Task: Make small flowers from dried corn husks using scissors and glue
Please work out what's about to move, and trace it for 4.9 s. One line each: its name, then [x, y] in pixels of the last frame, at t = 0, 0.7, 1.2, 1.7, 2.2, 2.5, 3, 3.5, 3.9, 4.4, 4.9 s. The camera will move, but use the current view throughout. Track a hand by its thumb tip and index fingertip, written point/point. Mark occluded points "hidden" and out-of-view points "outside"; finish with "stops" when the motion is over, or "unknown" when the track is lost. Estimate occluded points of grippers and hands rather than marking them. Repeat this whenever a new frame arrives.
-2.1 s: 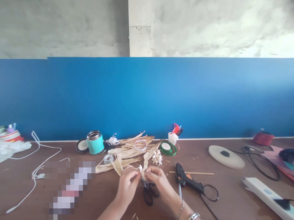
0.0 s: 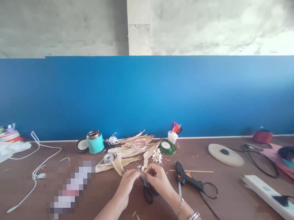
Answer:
left hand: [140, 172]/[140, 181] [143, 173]/[143, 175] [143, 174]/[143, 174] [143, 174]/[143, 176] [143, 174]/[143, 178] [143, 173]/[143, 176] [142, 173]/[142, 177] [142, 173]/[141, 176] [142, 172]/[142, 173] [142, 170]/[142, 176] [141, 173]/[143, 176]

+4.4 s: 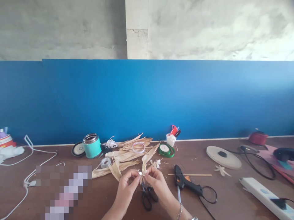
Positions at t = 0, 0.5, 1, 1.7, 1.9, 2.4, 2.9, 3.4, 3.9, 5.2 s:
right hand: [143, 174]/[147, 177] [142, 176]/[147, 179] [143, 175]/[145, 178] [144, 176]/[147, 178] [144, 176]/[147, 178] [144, 177]/[147, 180] [144, 179]/[146, 181] [143, 176]/[145, 182] [141, 181]/[142, 184] [144, 180]/[146, 183]

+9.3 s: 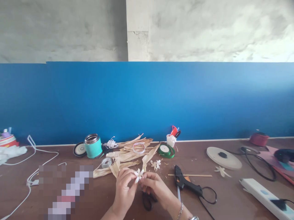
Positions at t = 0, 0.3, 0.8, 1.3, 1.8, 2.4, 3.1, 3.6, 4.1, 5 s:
small corn husk flower: [140, 175] [139, 174] [137, 171] [138, 170] [137, 169] [138, 170] [142, 180] [145, 177] [145, 177] [143, 181]
small corn husk flower: [222, 171] [222, 171] [222, 171] [199, 158] [165, 157] [160, 159] [158, 163] stops
left hand: [137, 177]/[138, 181] [137, 175]/[139, 178] [136, 174]/[136, 176] [138, 173]/[138, 175] [137, 173]/[138, 175] [138, 175]/[139, 175] [145, 180]/[144, 186] [140, 175]/[142, 181] [145, 180]/[143, 184] [140, 173]/[140, 182]
right hand: [141, 181]/[143, 185] [140, 178]/[143, 184] [177, 160]/[174, 159] [200, 159]/[199, 160] [167, 157]/[166, 159] [165, 162]/[165, 160] [142, 182]/[141, 182] [148, 178]/[147, 180] [148, 179]/[145, 180] [148, 180]/[145, 185]

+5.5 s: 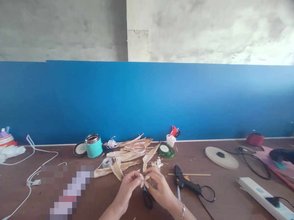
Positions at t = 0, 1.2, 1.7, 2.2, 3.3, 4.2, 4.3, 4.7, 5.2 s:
small corn husk flower: [144, 181] [146, 178] [145, 178] [146, 179] [144, 179] [145, 177] stops
left hand: [143, 176]/[142, 182] [146, 180]/[145, 180] [146, 180]/[146, 184] [148, 183]/[148, 184] [147, 182]/[147, 185] [144, 178]/[143, 184] [143, 178]/[143, 184] [146, 181]/[144, 187] [147, 182]/[146, 185]
right hand: [146, 180]/[145, 184] [148, 178]/[147, 182] [146, 180]/[146, 183] [146, 179]/[148, 184] [144, 181]/[146, 185] [147, 177]/[147, 183] [146, 178]/[147, 184] [150, 176]/[149, 181] [151, 175]/[150, 181]

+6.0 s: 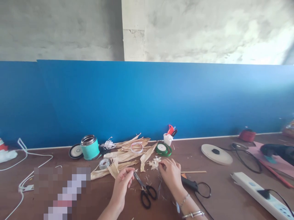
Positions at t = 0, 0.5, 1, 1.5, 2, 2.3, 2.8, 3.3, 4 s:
dried corn husk piece: [113, 169] [113, 169] [113, 169] [113, 169] [113, 169] [117, 170] [118, 170] [121, 164] [121, 164]
left hand: [134, 170]/[134, 171] [134, 171]/[135, 172] [134, 171]/[135, 172] [131, 169]/[133, 169] [114, 159]/[115, 163] [112, 169]/[112, 159] [118, 168]/[112, 163] [120, 165]/[119, 169] [126, 164]/[125, 166]
right hand: [162, 163]/[160, 166] [159, 164]/[160, 167] [163, 164]/[162, 165] [167, 160]/[163, 158] [171, 163]/[164, 158] [168, 164]/[161, 160] [151, 175]/[147, 178] [144, 194]/[144, 184] [156, 195]/[151, 188]

